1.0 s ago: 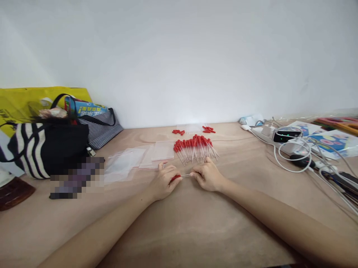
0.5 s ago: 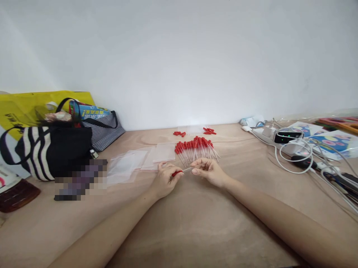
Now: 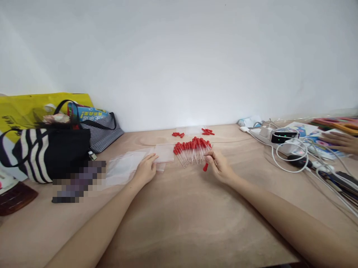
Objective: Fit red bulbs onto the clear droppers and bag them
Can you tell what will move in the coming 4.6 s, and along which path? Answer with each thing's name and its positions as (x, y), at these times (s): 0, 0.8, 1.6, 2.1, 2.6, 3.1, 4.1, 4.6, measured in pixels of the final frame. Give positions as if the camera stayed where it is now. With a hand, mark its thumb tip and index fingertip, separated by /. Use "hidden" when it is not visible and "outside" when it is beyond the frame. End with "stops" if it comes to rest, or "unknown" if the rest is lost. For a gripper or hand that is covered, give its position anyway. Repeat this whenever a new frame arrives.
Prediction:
small clear zip bag: (164, 153) (173, 172) (177, 185) (178, 183) (178, 183) (178, 183) (183, 182) (184, 180)
clear dropper with red bulb: (209, 161) (203, 170) (210, 168) (214, 169) (213, 170) (213, 172) (201, 179) (194, 179)
left hand: (154, 163)/(160, 159) (184, 184)/(179, 181) (184, 196)/(185, 175) (183, 196)/(186, 177) (182, 195)/(185, 177) (182, 195)/(185, 177) (191, 193)/(191, 177) (177, 193)/(186, 179)
right hand: (208, 158)/(205, 159) (204, 171)/(204, 174) (211, 167)/(210, 170) (214, 169)/(215, 173) (213, 171)/(214, 175) (213, 172)/(215, 176) (200, 182)/(202, 180) (203, 177)/(206, 174)

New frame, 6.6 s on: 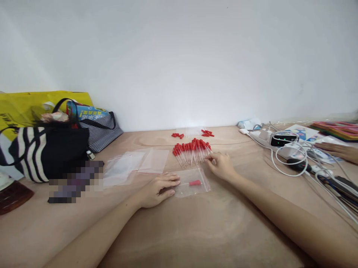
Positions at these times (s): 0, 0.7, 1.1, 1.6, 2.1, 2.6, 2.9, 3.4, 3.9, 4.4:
clear dropper with red bulb: hidden (195, 146) (216, 158) (214, 163) (199, 176) (192, 177) (191, 178) (191, 179) (189, 175) (189, 175)
right hand: (207, 161)/(206, 162) (193, 145)/(198, 140) (220, 153)/(220, 148) (217, 159)/(220, 159) (208, 175)/(204, 174) (205, 176)/(201, 176) (202, 178)/(201, 178) (201, 178)/(201, 177) (202, 183)/(199, 184) (200, 149)/(203, 148)

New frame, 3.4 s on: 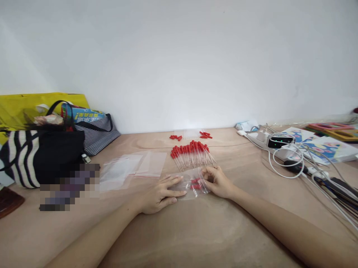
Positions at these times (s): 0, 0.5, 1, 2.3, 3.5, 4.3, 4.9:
clear dropper with red bulb: hidden hidden (201, 154) (207, 175) (187, 184) stops
left hand: (176, 200)/(187, 194) (174, 200)/(186, 190) (175, 200)/(186, 188) (175, 200)/(186, 187) (175, 201)/(187, 191) unknown
right hand: (200, 181)/(199, 180) (201, 186)/(198, 187) (199, 151)/(201, 150) (211, 178)/(211, 176) (211, 159)/(211, 158) (206, 151)/(208, 152) (206, 150)/(207, 147)

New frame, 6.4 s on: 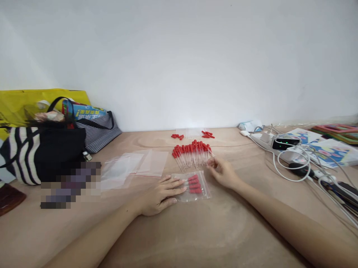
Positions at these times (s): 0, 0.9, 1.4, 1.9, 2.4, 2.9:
clear dropper with red bulb: hidden (217, 163) (211, 173) (212, 172) (197, 180) (189, 185)
right hand: (210, 168)/(208, 166) (215, 159)/(220, 148) (213, 169)/(217, 166) (211, 174)/(219, 172) (205, 181)/(204, 176) (200, 181)/(201, 176)

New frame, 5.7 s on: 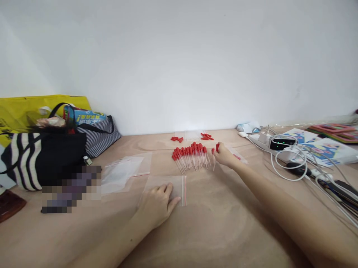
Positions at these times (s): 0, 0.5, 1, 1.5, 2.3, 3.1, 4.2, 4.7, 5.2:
small clear zip bag: (167, 191) (172, 192) (176, 192) (177, 190) (179, 191) (185, 189) stops
clear dropper with red bulb: (216, 156) (212, 170) (208, 173) (195, 186) (192, 194) (191, 195) stops
clear dropper with red bulb: (213, 156) (213, 156) (213, 156) (213, 156) (213, 156) (213, 156) (216, 161) (217, 162) (219, 167)
left hand: (177, 198)/(172, 188) (175, 204)/(185, 191) (180, 206)/(189, 192) (181, 202)/(189, 189) (188, 199)/(194, 186) (177, 206)/(185, 191) (174, 205)/(186, 196) stops
right hand: (213, 152)/(214, 145) (215, 163)/(219, 161) (212, 166)/(215, 163) (202, 178)/(203, 177) (201, 196)/(195, 196) (203, 193)/(201, 193) (212, 154)/(213, 151) (215, 156)/(215, 154) (224, 164)/(228, 161)

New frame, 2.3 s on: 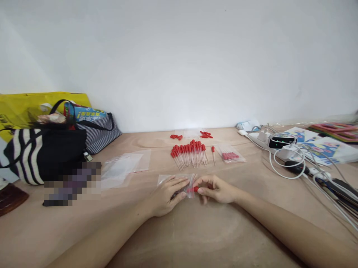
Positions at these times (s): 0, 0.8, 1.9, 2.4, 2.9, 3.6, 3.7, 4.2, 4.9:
small clear zip bag: (177, 187) (182, 186) (185, 187) stops
clear dropper with red bulb: (213, 154) (213, 154) (214, 159) (215, 160) (216, 165) (196, 181) (194, 181) (186, 187) (186, 187)
left hand: (185, 195)/(191, 182) (174, 201)/(182, 187) (172, 201)/(183, 193) (172, 200)/(183, 192) (172, 200)/(183, 190) (171, 200)/(180, 179) (171, 200)/(180, 179) (172, 200)/(182, 186) unknown
right hand: (197, 192)/(192, 193) (200, 189)/(199, 190) (210, 152)/(212, 149) (213, 154)/(214, 152) (222, 162)/(226, 158) (198, 184)/(198, 183) (198, 184)/(196, 185) (201, 177)/(200, 179) (198, 141)/(199, 144)

